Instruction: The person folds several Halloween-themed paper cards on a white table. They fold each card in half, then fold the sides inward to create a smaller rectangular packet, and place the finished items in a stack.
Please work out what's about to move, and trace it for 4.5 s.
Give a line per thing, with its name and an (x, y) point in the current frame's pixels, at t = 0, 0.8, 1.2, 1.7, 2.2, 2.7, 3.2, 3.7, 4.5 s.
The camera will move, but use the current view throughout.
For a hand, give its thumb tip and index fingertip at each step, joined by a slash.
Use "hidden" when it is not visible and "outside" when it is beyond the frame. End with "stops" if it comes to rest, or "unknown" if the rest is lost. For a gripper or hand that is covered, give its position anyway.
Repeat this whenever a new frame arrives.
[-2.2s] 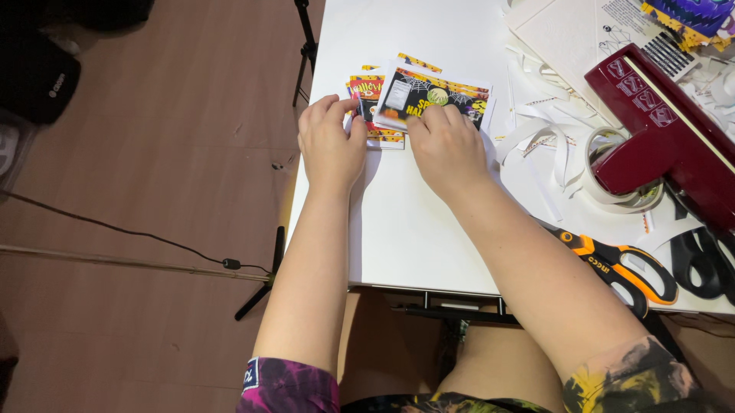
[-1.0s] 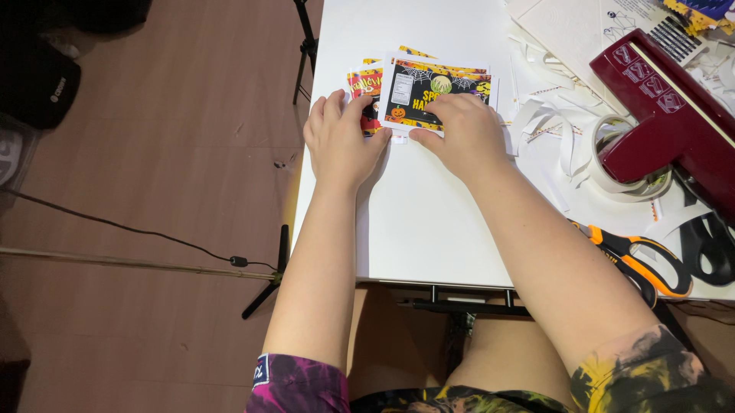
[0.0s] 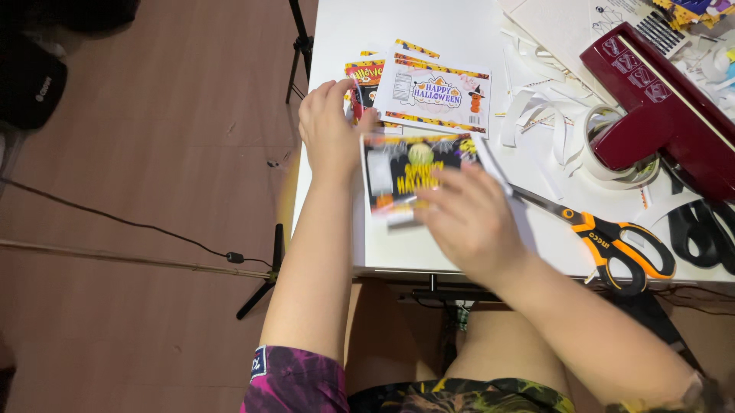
black Spooky Halloween paper card: (427, 174) (436, 245) (424, 216) (445, 219) (434, 214) (433, 212) (434, 213) (432, 209) (434, 218)
left hand: (371, 112)/(350, 83) (406, 203)/(381, 167) (409, 197)/(390, 142) (413, 236)/(424, 239) (416, 232)/(407, 211) (412, 216)/(402, 198) (413, 222)/(407, 212) (414, 226)/(409, 208) (427, 251)/(425, 243)
right hand: (418, 211)/(417, 216) (450, 273)/(452, 283) (490, 258)/(505, 231) (472, 233)/(477, 243) (465, 230)/(466, 203) (458, 221)/(450, 214) (456, 224)/(451, 220) (456, 216)/(449, 210) (454, 235)/(449, 230)

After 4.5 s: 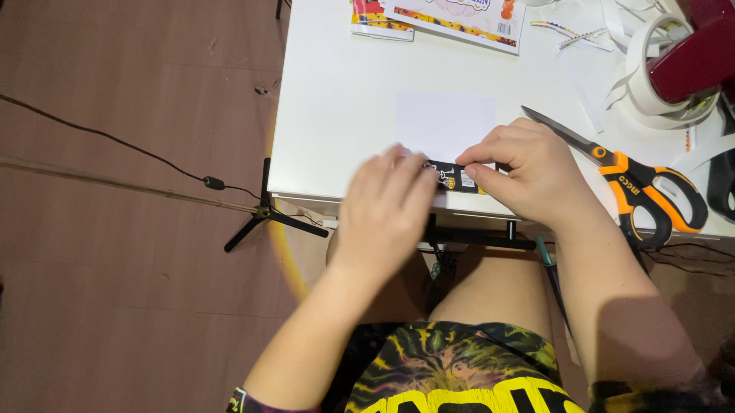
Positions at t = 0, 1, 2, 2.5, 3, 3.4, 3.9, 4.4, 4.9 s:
black Spooky Halloween paper card: (446, 143) (445, 145) (446, 146) (444, 146) (443, 146) (445, 148) (466, 173) (464, 173) (468, 160)
left hand: (434, 181)/(433, 172) (448, 212)/(455, 182) (400, 216)/(418, 188) (391, 215)/(406, 187) (388, 213)/(405, 189) (389, 212)/(406, 188) (425, 181)/(401, 136) (399, 119)/(385, 76) (433, 165)/(429, 125)
right hand: (465, 167)/(460, 161) (472, 164)/(460, 161) (496, 190)/(484, 200) (435, 214)/(413, 190) (487, 213)/(471, 196) (482, 218)/(494, 177) (430, 247)/(432, 216) (441, 237)/(434, 220) (490, 192)/(521, 157)

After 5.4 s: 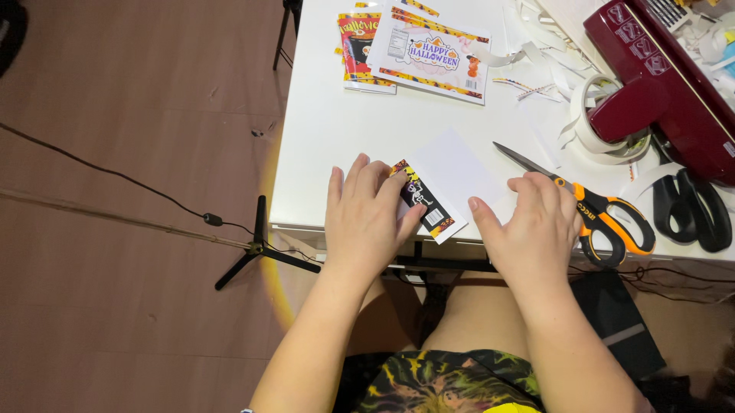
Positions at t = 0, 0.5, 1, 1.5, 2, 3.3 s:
black Spooky Halloween paper card: (446, 186) (447, 185) (451, 184) (435, 191) stops
left hand: (421, 207)/(401, 176) (420, 204)/(409, 184) (421, 204)/(413, 184) (420, 204)/(416, 167) (417, 200)/(436, 176) (409, 206)/(436, 165)
right hand: (475, 203)/(514, 186) (469, 198)/(500, 184) (478, 196)/(507, 183) (447, 226)/(452, 209) (449, 228)/(445, 221) (443, 237)/(435, 216)

